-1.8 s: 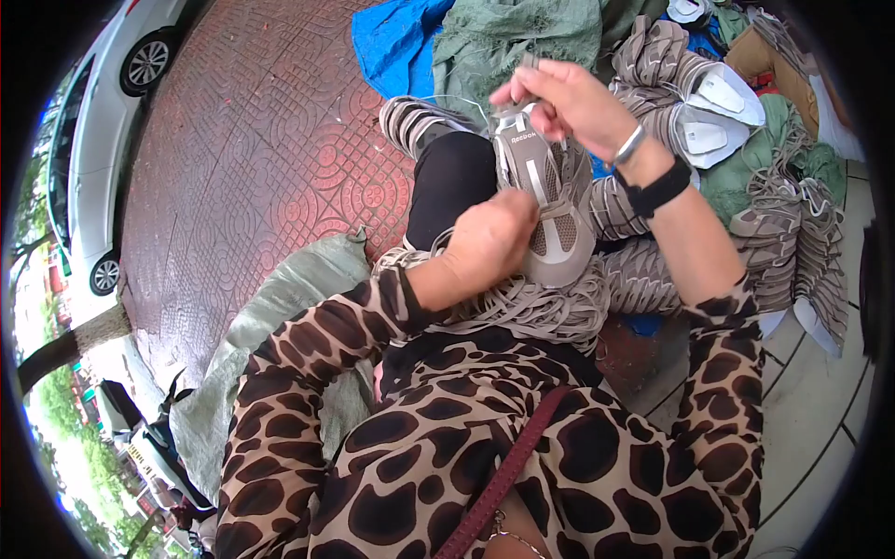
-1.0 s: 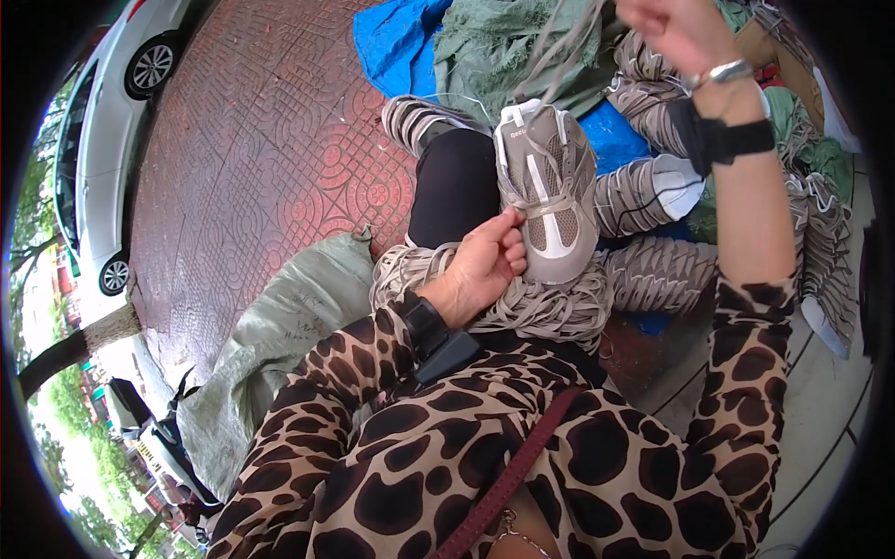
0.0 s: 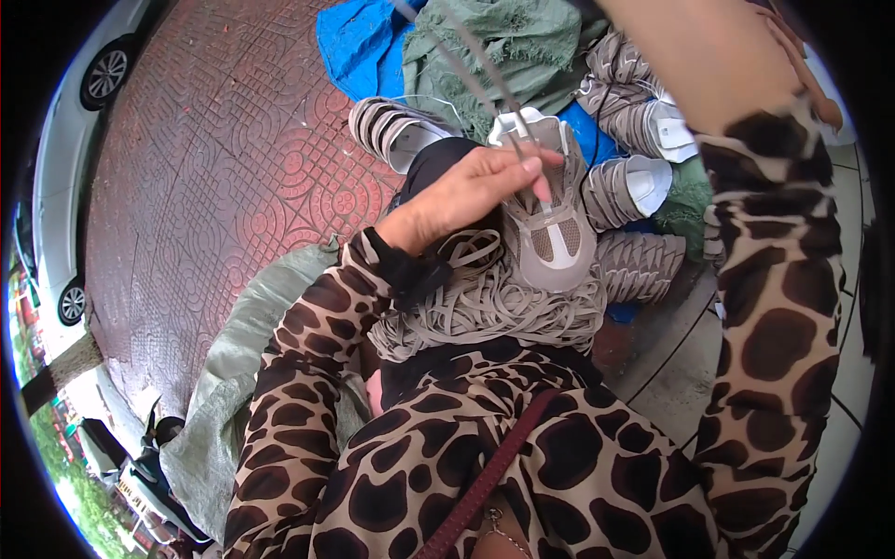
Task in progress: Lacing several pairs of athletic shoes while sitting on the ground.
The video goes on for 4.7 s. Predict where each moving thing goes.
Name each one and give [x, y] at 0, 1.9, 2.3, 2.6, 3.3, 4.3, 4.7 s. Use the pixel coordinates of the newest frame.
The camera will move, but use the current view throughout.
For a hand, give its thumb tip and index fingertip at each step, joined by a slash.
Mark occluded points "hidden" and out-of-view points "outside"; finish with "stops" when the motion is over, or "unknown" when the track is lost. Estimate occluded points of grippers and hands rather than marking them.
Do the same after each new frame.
flat beige shoelace: [545, 210] [566, 213] [546, 205] [543, 203] [542, 204] [544, 203] [550, 206]
left hand: [533, 164]/[545, 194] [172, 194]/[183, 186] [494, 188]/[489, 182] [501, 211]/[492, 213] [503, 209]/[495, 213] [510, 211]/[500, 214] [513, 208]/[516, 188]
right hand: outside [825, 258]/[825, 242] [608, 190]/[600, 195] [584, 194]/[583, 193] [578, 192]/[582, 195] [569, 187]/[571, 201] [584, 196]/[572, 171]

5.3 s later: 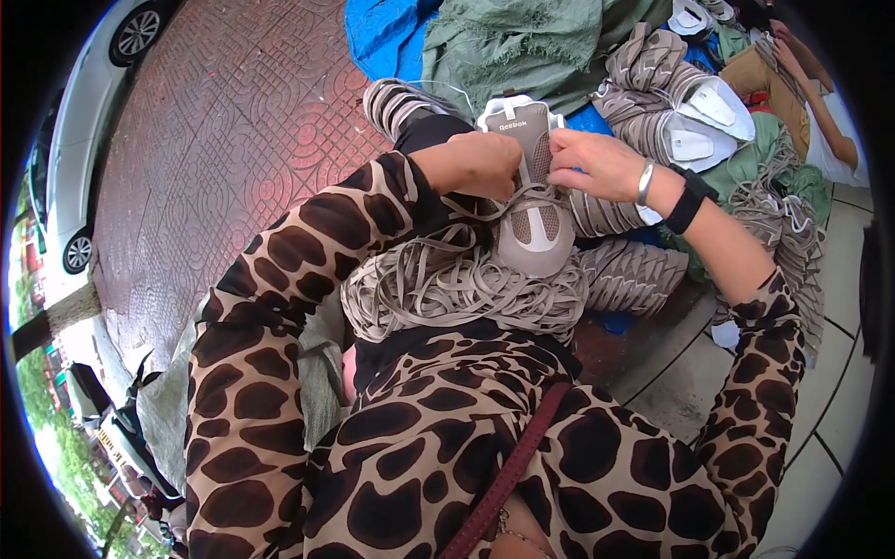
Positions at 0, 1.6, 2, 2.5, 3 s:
flat beige shoelace: [533, 194] [530, 189] [541, 191] [548, 192] [558, 182]
left hand: [500, 194]/[498, 184] outside [519, 198]/[515, 188] [526, 192]/[522, 187] [548, 204]/[543, 200]
right hand: [560, 183]/[566, 178] outside outside/[518, 5] outside outside

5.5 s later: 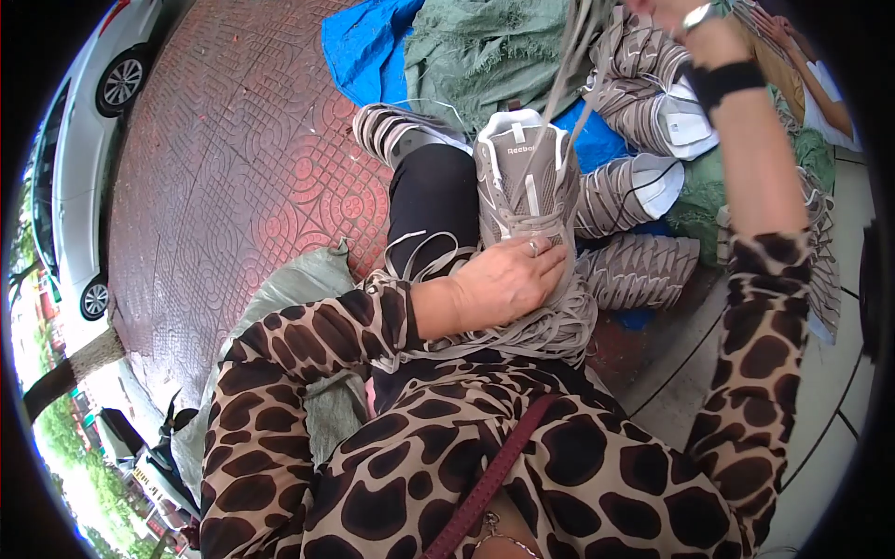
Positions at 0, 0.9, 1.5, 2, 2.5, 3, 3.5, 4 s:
flat beige shoelace: [533, 224] [531, 215] [522, 216] [538, 207] [522, 202] stops
left hand: [533, 294]/[554, 263] [485, 91]/[509, 120] outside/[544, 4] [169, 153]/[186, 137] [205, 251]/[208, 243] [465, 186]/[466, 183] [479, 202]/[471, 202] [485, 204]/[484, 190]
right hand: outside outside [524, 105]/[505, 118] [837, 184]/[841, 198] [783, 245]/[780, 233] [567, 183]/[574, 197] [551, 180]/[563, 203] [571, 185]/[569, 161]

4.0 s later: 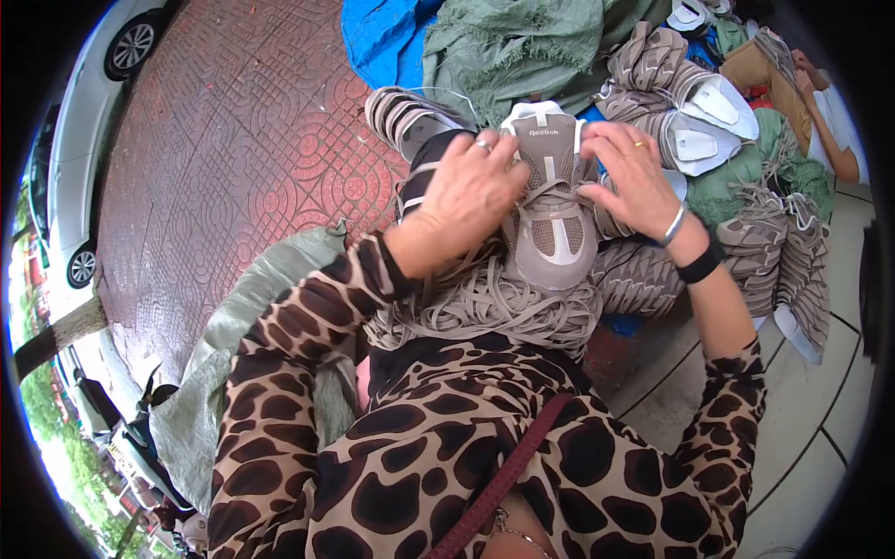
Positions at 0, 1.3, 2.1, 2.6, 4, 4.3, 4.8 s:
left hand: [509, 194]/[510, 180] [548, 11]/[561, 25] [545, 302]/[581, 274] [527, 191]/[518, 183] [557, 211]/[556, 190] [550, 210]/[552, 196] [530, 266]/[549, 245]
right hand: [593, 187]/[594, 164] outside outside outside outside outside outside

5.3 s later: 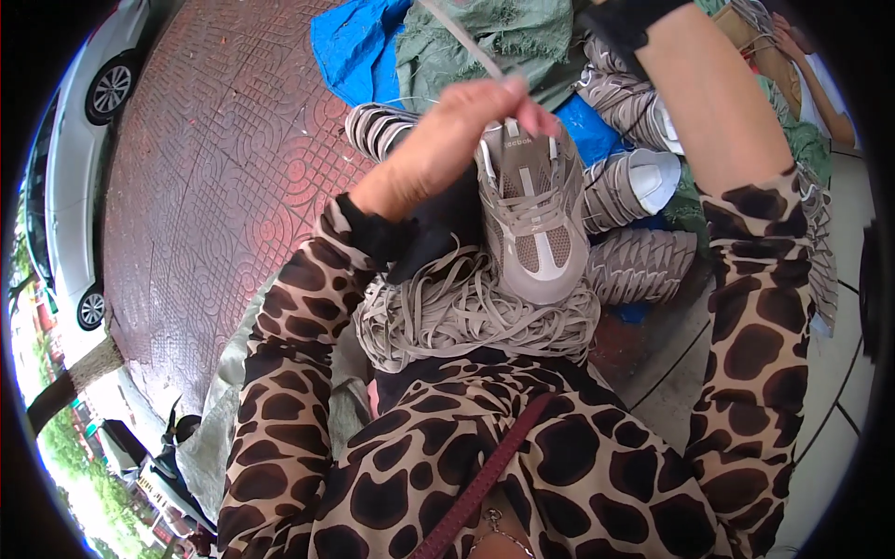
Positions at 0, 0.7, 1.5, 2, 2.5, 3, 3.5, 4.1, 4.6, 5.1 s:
flat beige shoelace: [531, 211] [535, 206] [534, 198] [535, 200] [530, 200] [536, 203] [536, 205] [529, 199] [521, 201] [547, 194]
left hand: [513, 86]/[538, 124] [174, 171]/[193, 150] [415, 166]/[422, 162] [480, 200]/[473, 197] [480, 198]/[475, 195] [497, 195]/[492, 188] [506, 191]/[497, 184] [511, 37]/[500, 36] outside [509, 182]/[498, 166]
right hand: outside [813, 170]/[816, 185] [593, 180]/[588, 185] [580, 181]/[584, 181] [571, 179]/[580, 179] [575, 178]/[581, 176] [572, 181]/[576, 180] [501, 24]/[498, 36] outside outside

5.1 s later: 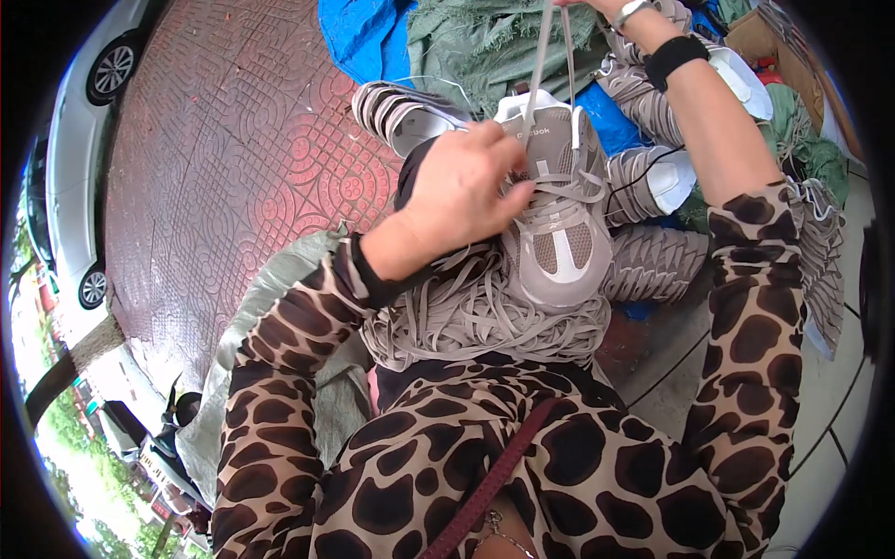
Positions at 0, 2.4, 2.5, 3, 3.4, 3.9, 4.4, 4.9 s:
left hand: [520, 179]/[510, 161] [528, 173]/[497, 176] [535, 170]/[510, 173] [542, 177]/[536, 170] [513, 186]/[502, 177] [493, 186]/[493, 172] [552, 188]/[547, 174] [537, 200]/[535, 190]

